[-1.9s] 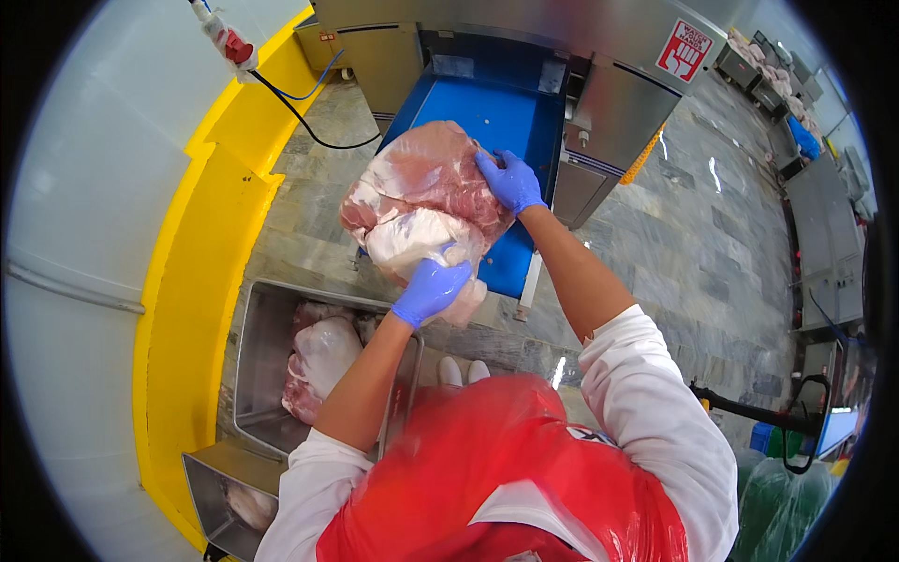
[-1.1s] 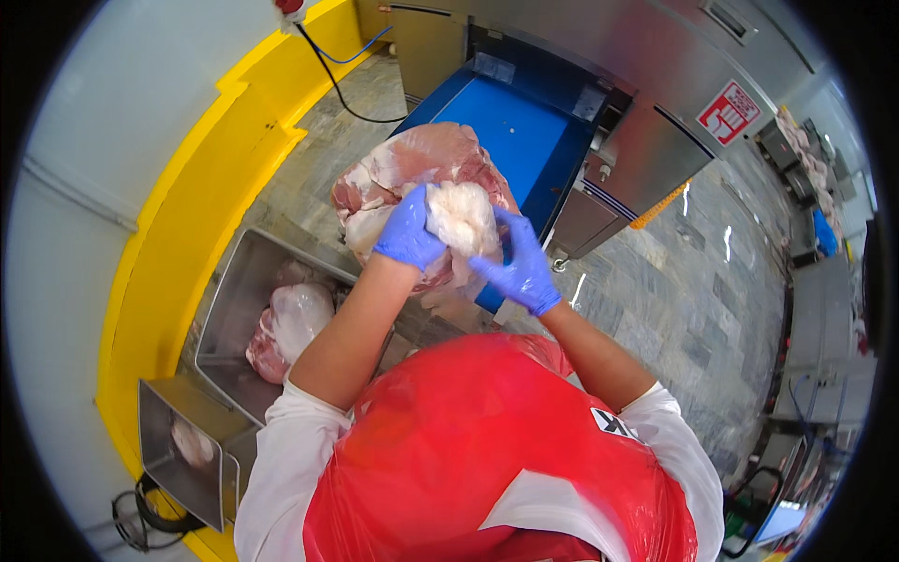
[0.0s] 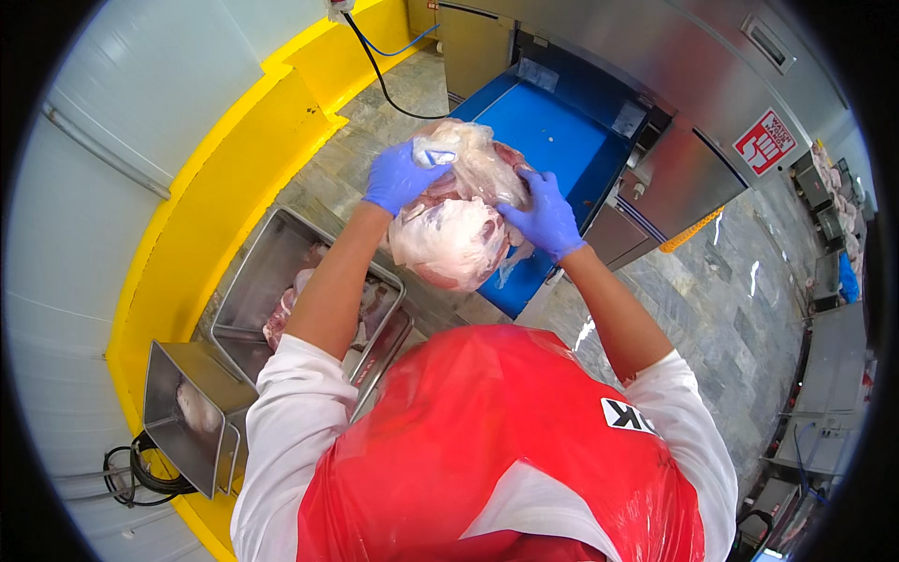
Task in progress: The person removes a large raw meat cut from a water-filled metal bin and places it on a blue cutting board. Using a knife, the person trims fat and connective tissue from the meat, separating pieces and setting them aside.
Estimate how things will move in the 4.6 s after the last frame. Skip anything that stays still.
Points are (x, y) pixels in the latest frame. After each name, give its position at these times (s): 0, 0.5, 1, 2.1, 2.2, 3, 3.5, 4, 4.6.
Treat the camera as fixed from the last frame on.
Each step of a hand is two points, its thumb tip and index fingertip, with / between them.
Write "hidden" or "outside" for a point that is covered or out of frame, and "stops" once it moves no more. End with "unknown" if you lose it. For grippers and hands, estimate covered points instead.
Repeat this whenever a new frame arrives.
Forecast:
large raw meat cut: (457, 214) (461, 216) (464, 213) (461, 211) (461, 210) (467, 210) (471, 211) (473, 202) (474, 199)
knotted clear plastic bag: (452, 148) (456, 131) (470, 127) (446, 128) (440, 128) (438, 128) (439, 132) (425, 126) (420, 122)
long black-handled knife: hidden (542, 227) (542, 227) (557, 264) (565, 262) (572, 248) (554, 206) (556, 273) (536, 283)
left hand: (454, 167)/(429, 149) (467, 152)/(439, 110) (469, 150)/(464, 121) (451, 156)/(444, 143) (446, 157)/(438, 144) (449, 155)/(440, 139) (449, 158)/(436, 144) (440, 148)/(427, 140) (433, 142)/(426, 144)
right hand: (510, 196)/(517, 171) (475, 120)/(477, 111) (547, 186)/(546, 180) (598, 342)/(600, 302) (607, 340)/(609, 298) (626, 322)/(621, 282) (608, 247)/(597, 226) (573, 334)/(574, 301) (532, 330)/(543, 306)

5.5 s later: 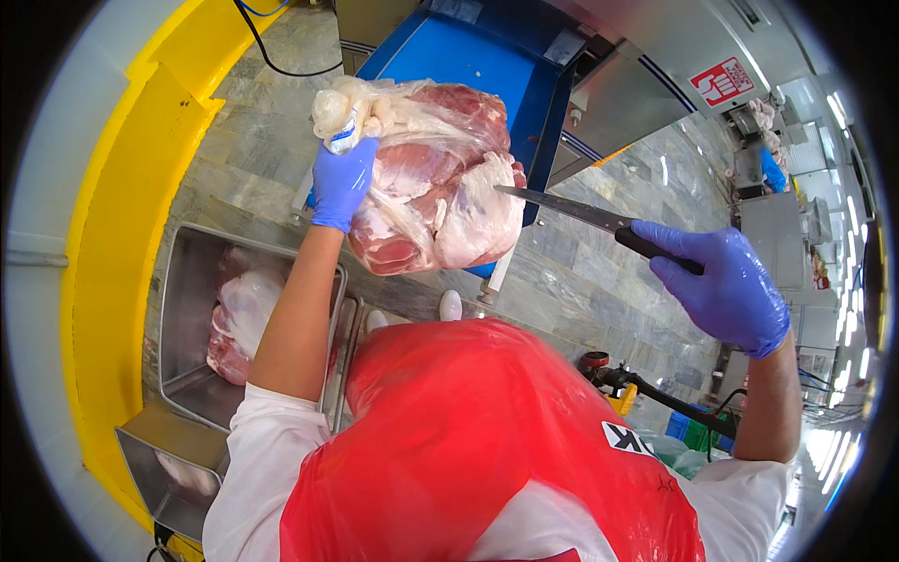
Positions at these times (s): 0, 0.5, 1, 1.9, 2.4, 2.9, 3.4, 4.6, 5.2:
large raw meat cut: (433, 178) (438, 174) (427, 147) (425, 157) (431, 155) (435, 166) (437, 171) (436, 148) (421, 145)
knotted clear plastic bag: (343, 112) (344, 120) (317, 119) (389, 66) (386, 76) (430, 101) (360, 112) (408, 82) (379, 84)
long black-handled knife: (601, 219) (558, 199) (537, 232) (546, 225) (517, 244) (599, 242) (607, 177) (487, 236) (489, 225)
left hand: (371, 137)/(360, 126) (373, 149)/(356, 140) (349, 136)/(334, 136) (424, 118)/(431, 95) (432, 92)/(429, 86) (436, 97)/(422, 93) (432, 106)/(423, 106) (412, 77)/(410, 69) (375, 54)/(374, 56)
right hand: (662, 268)/(643, 231) (610, 237)/(591, 206) (556, 286)/(555, 252) (574, 280)/(563, 242) (534, 296)/(534, 263) (635, 307)/(632, 269) (671, 214)/(645, 190) (502, 284)/(506, 256) (500, 271)/(505, 245)

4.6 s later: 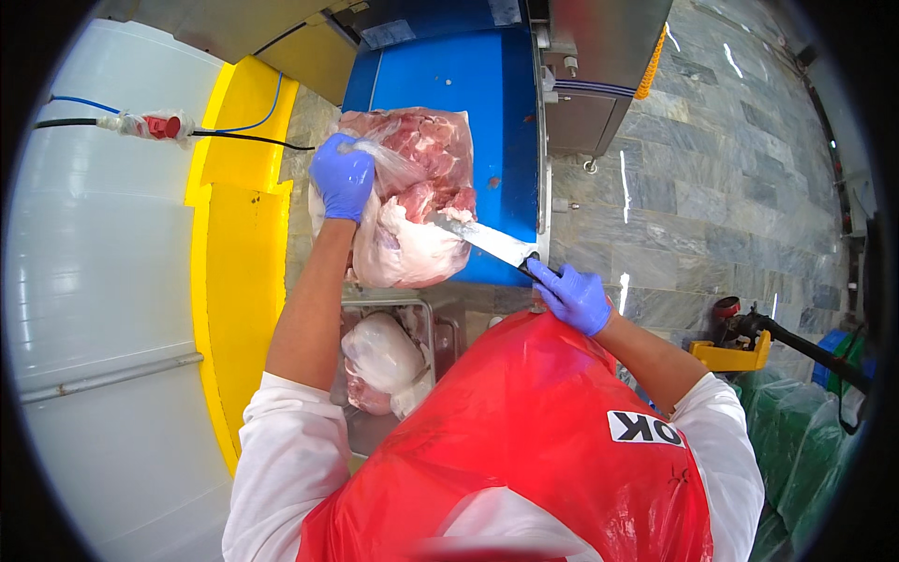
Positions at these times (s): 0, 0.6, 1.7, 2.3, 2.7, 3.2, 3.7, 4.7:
large raw meat cut: (410, 197) (408, 193) (392, 202) stops
knotted clear plastic bag: (358, 155) (348, 161) (312, 232) (370, 304) (432, 292) (416, 288) (415, 301) (426, 302)
long black-handled knife: (506, 249) (507, 235) (532, 234) (526, 236) (529, 236) (528, 228) (530, 226) (555, 246)
left hand: (358, 149)/(354, 143) (326, 144)/(330, 142) (329, 218)/(303, 225) (350, 298)/(359, 284) (430, 276)/(439, 265) (410, 265)/(412, 257) (405, 279)/(413, 274) (412, 270)/(413, 269)
right hand: (539, 289)/(530, 262) (537, 274)/(528, 249) (566, 281)/(562, 243) (563, 282)/(559, 243) (563, 284)/(561, 244) (568, 274)/(564, 234) (567, 271)/(565, 231) (611, 308)/(617, 255)

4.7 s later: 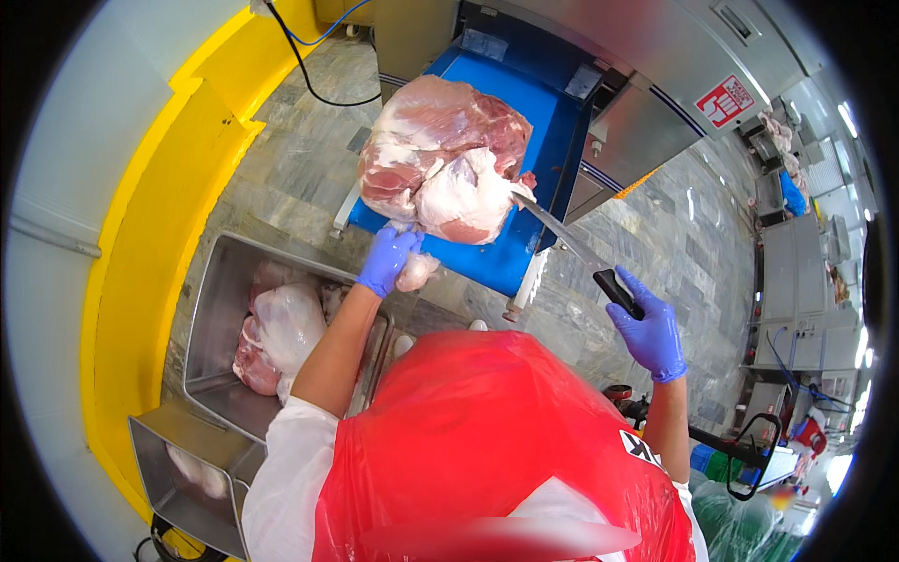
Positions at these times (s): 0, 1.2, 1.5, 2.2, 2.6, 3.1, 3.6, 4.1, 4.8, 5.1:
large raw meat cut: (445, 159) (527, 133) (529, 132) (523, 129) (518, 129) (519, 136) (504, 140) (511, 140) (509, 141) (501, 136)
knotted clear plastic bag: (414, 270) (498, 148) (508, 158) (522, 185) (523, 191) (493, 185) (467, 115) (469, 115) (485, 129) (486, 130)
long black-handled knife: (579, 250) (603, 261) (604, 262) (615, 253) (619, 249) (643, 212) (619, 216) (638, 212) (616, 73) (587, 70)
left hand: (416, 233)/(417, 232) (510, 109)/(508, 108) (519, 105)/(511, 113) (518, 133)/(507, 144) (514, 137)/(507, 146) (503, 127)/(500, 126) (488, 65)/(482, 62) (492, 68)/(489, 63) (490, 79)/(483, 76) (489, 80)/(475, 78)
right hand: (612, 308)/(622, 272) (616, 315)/(621, 288) (616, 316)/(619, 290) (629, 309)/(631, 285) (634, 308)/(639, 281) (663, 282)/(674, 245) (635, 289)/(647, 251) (664, 282)/(672, 242) (680, 76)/(665, 65) (638, 77)/(622, 60)

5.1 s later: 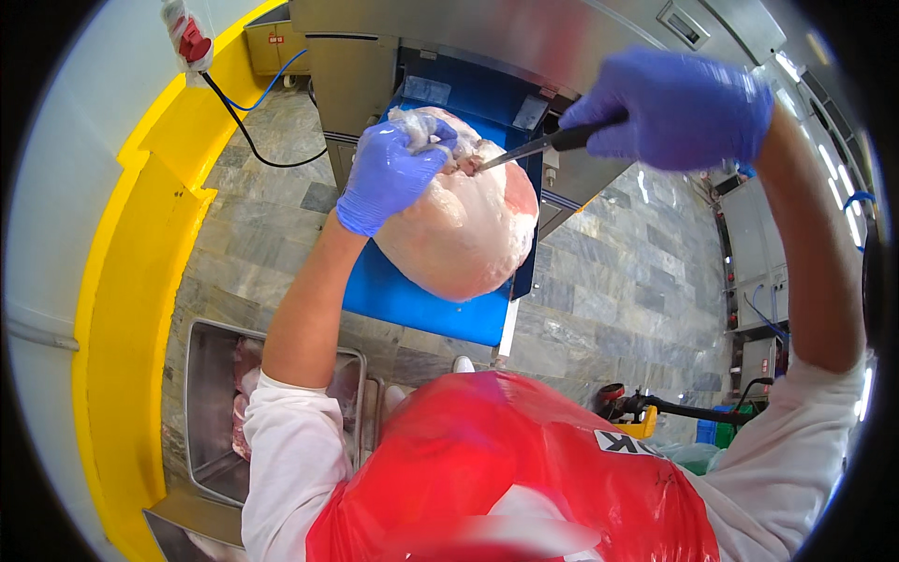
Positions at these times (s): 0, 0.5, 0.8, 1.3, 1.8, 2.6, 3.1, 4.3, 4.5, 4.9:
large raw meat cut: (457, 208) (424, 203) (423, 200) (416, 196) (409, 197) (405, 200) (402, 197) (402, 247) (406, 240) (435, 202)
knotted clear plastic bag: (441, 208) (362, 147) (359, 153) (352, 151) (368, 221) (375, 226) (373, 221) (401, 343) (413, 344) (430, 340)
long black-handled knife: (541, 145) (530, 216) (540, 154) (512, 215) (529, 213) (550, 233) (557, 250) (477, 175) (484, 166) (443, 222)
small meat trimming: hidden hidden hidden hidden hidden hidden hidden (354, 285) (364, 287) (409, 256)
left hand: (437, 153)/(423, 155) (391, 152)/(384, 153) (389, 155)/(382, 160) (383, 154)/(378, 153) (412, 161)/(382, 177) (407, 169)/(367, 174) (392, 151)/(366, 156) (360, 289)/(355, 287) (378, 300)/(373, 299) (424, 287)/(413, 284)
right hand: (595, 146)/(577, 125) (575, 272)/(566, 232) (594, 186)/(571, 163) (545, 274)/(543, 231) (564, 265)/(557, 229) (583, 286)/(582, 245) (583, 303)/(586, 264) (490, 237)/(484, 232) (492, 231)/(494, 224) (480, 267)/(489, 233)

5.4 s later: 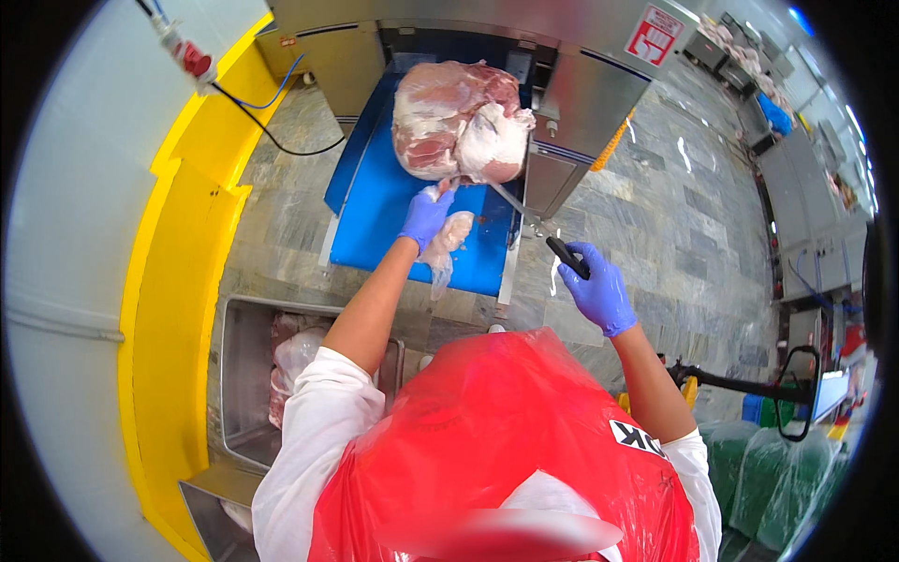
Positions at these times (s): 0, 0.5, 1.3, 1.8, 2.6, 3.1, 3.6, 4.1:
large raw meat cut: (461, 122) (461, 122) (461, 122) (461, 122) (461, 122) (461, 122) (461, 122) (448, 139)
knotted clear plastic bag: (449, 237) (456, 244) (425, 259) (374, 209) (363, 231) (379, 212) stops
long black-handled knife: (537, 225) (511, 221) (534, 195) (504, 230) (431, 259) (468, 243) (487, 269) (533, 253)
small meat trimming: (445, 185) (445, 190) (392, 214) (323, 216) (326, 190) (247, 181) hidden hidden
left hand: (453, 190)/(450, 195) (454, 202)/(450, 208) (405, 213)/(408, 215) (330, 201)/(331, 201) (340, 184)/(339, 184) (264, 182)/(263, 181) (304, 325)/(295, 328) (428, 153)/(418, 126)
right hand: (563, 268)/(570, 248) (538, 261)/(531, 235) (567, 243)/(558, 213) (543, 270)/(536, 242) (474, 282)/(455, 262) (505, 267)/(493, 245) (531, 294)/(520, 272) (565, 293)/(560, 268)

